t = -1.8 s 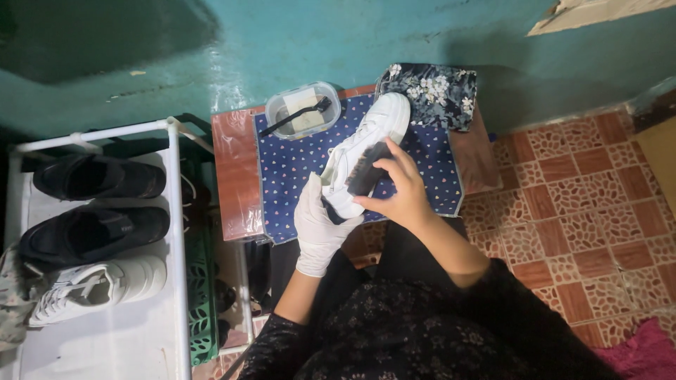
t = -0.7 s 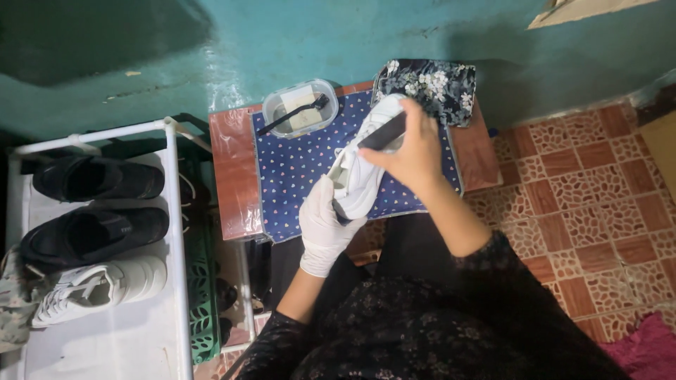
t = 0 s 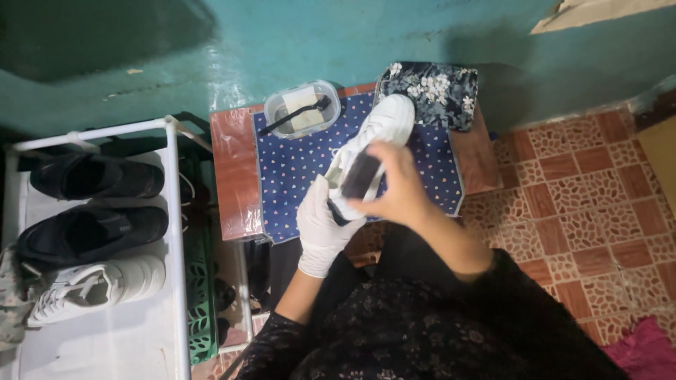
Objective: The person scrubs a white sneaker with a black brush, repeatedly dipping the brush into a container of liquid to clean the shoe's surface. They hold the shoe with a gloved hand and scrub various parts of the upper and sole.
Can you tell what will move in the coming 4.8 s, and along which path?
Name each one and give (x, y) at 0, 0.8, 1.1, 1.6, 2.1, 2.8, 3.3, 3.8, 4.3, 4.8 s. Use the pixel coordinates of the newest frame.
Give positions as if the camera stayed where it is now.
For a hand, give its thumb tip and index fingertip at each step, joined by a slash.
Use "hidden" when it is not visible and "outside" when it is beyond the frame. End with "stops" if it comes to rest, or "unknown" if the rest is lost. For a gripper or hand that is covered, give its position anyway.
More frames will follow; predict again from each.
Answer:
black scrubbing brush: (361, 175) (370, 174) (371, 173) (360, 192) (374, 170) (378, 167) (367, 187) (378, 174) (405, 120) (402, 141)
left hand: (366, 220)/(322, 178) (364, 217)/(311, 174) (366, 215)/(312, 174) (358, 199)/(313, 173) (366, 216)/(312, 173) (364, 217)/(311, 174) (367, 218)/(311, 174) (364, 215)/(313, 173) stops
right hand: (344, 203)/(365, 149) (355, 199)/(378, 153) (355, 200)/(376, 154) (344, 218)/(362, 172) (358, 193)/(382, 147) (360, 190)/(389, 142) (349, 219)/(368, 172) (359, 198)/(384, 157) (388, 145)/(420, 104) (386, 166)/(420, 128)

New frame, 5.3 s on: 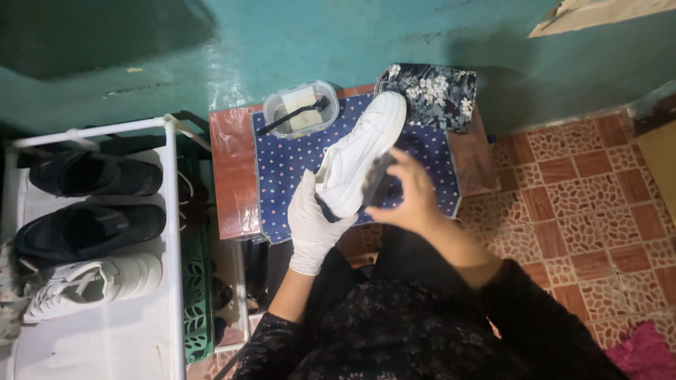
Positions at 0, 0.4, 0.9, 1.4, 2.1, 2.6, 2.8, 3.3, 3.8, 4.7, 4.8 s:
white sneaker: (361, 153) (359, 151) (359, 153) (357, 152) (358, 150) (359, 152) (359, 153) (358, 162) (353, 167) stops
black scrubbing brush: (379, 180) (383, 168) (401, 139) (424, 107) (378, 172) (398, 142) (404, 120) hidden hidden hidden hidden
right hand: (363, 208)/(387, 170) (366, 195)/(392, 161) (380, 165)/(416, 132) (402, 132)/(459, 90) (364, 200)/(385, 162) (382, 167)/(415, 129) (381, 138)/(428, 95) (283, 121)/(309, 76) (281, 123)/(299, 77) stops

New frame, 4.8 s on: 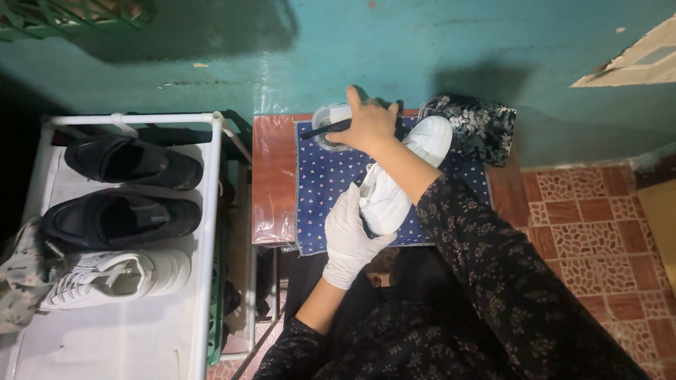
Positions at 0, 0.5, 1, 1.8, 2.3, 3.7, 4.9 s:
white sneaker: (395, 184) (396, 183) (399, 177) (398, 176) (399, 175) (403, 171) (408, 169)
black scrubbing brush: hidden hidden (355, 113) (361, 114) (364, 113) (417, 185) (407, 213)
right hand: (329, 137)/(349, 93) (326, 126)/(353, 82) (344, 109)/(378, 77) (354, 106)/(387, 77) (359, 102)/(392, 78) (396, 210)/(432, 169) (390, 241)/(419, 200)

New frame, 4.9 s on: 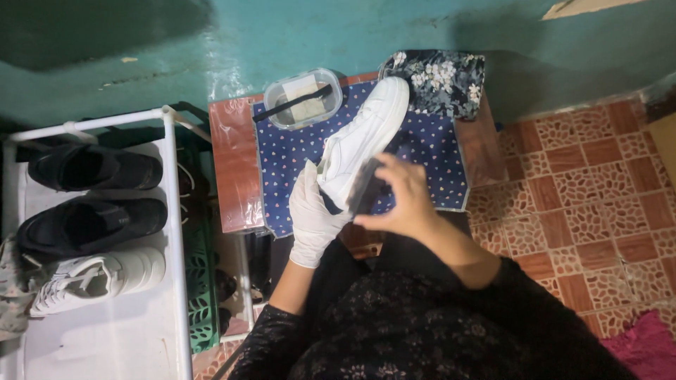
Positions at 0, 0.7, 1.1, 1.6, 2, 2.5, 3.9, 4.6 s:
black scrubbing brush: (365, 187) (374, 182) (386, 157) (398, 122) (409, 112) (397, 122) (364, 173) (364, 189)
right hand: (353, 218)/(375, 172) (361, 214)/(385, 167) (372, 184)/(401, 139) (378, 147)/(410, 111) (390, 134)/(427, 100) (377, 148)/(407, 104) (345, 202)/(363, 153) (349, 220)/(364, 171)

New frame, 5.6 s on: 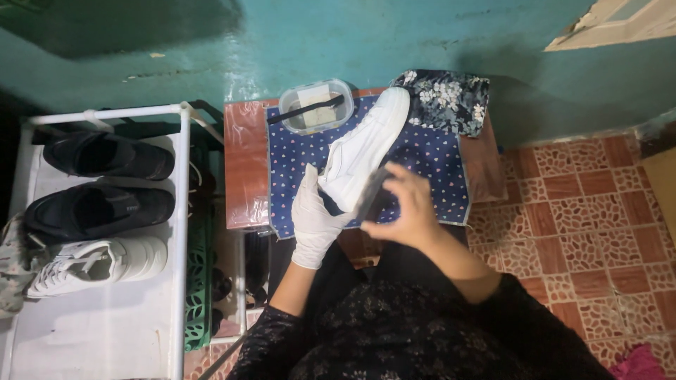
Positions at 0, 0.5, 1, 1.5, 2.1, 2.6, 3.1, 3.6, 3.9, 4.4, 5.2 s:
white sneaker: (364, 148) (365, 147) (367, 145) (367, 148) (368, 153) (374, 152) (382, 154) (385, 159) stops
black scrubbing brush: (375, 195) (376, 176) (354, 197) (378, 163) (386, 144) (385, 154) (395, 155) (409, 148) (401, 161) (409, 162) (416, 161)
left hand: (356, 209)/(310, 166) (357, 211)/(310, 168) (367, 228)/(314, 170) (361, 213)/(316, 167) (361, 213)/(322, 171) (362, 209)/(335, 175) (365, 208)/(353, 182) (361, 208)/(363, 186) (359, 209)/(364, 187) (360, 210)/(370, 192) (362, 211)/(371, 194)
right hand: (357, 223)/(379, 183) (359, 199)/(383, 161) (343, 226)/(357, 193) (362, 187)/(392, 150) (369, 172)/(400, 131) (371, 179)/(399, 133) (378, 177)/(412, 134) (392, 166)/(428, 127) (383, 186)/(416, 144) (393, 183)/(425, 145) (400, 188)/(436, 151)

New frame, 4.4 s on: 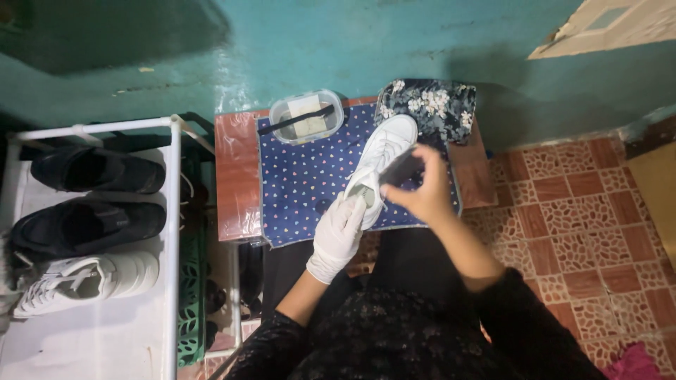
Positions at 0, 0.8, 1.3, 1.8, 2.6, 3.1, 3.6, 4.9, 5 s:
white sneaker: (379, 168) (379, 169) (378, 167) (379, 167) (379, 165) (378, 168) (380, 166) (364, 154) (364, 155)
black scrubbing brush: (401, 169) (408, 167) (400, 168) (406, 160) (386, 180) (402, 167) (389, 185) (354, 203) (363, 192)
left hand: (354, 218)/(363, 200) (356, 219)/(364, 201) (355, 217)/(364, 200) (356, 217)/(366, 200) (357, 217)/(367, 200) (358, 215)/(367, 201) (357, 216)/(358, 201) (365, 218)/(317, 188) (357, 214)/(316, 190)
right hand: (385, 190)/(416, 152) (393, 195)/(427, 157) (383, 194)/(415, 153) (393, 180)/(428, 143) (373, 205)/(398, 163) (385, 191)/(418, 150) (376, 212)/(406, 171) (346, 234)/(362, 194) (349, 222)/(370, 181)

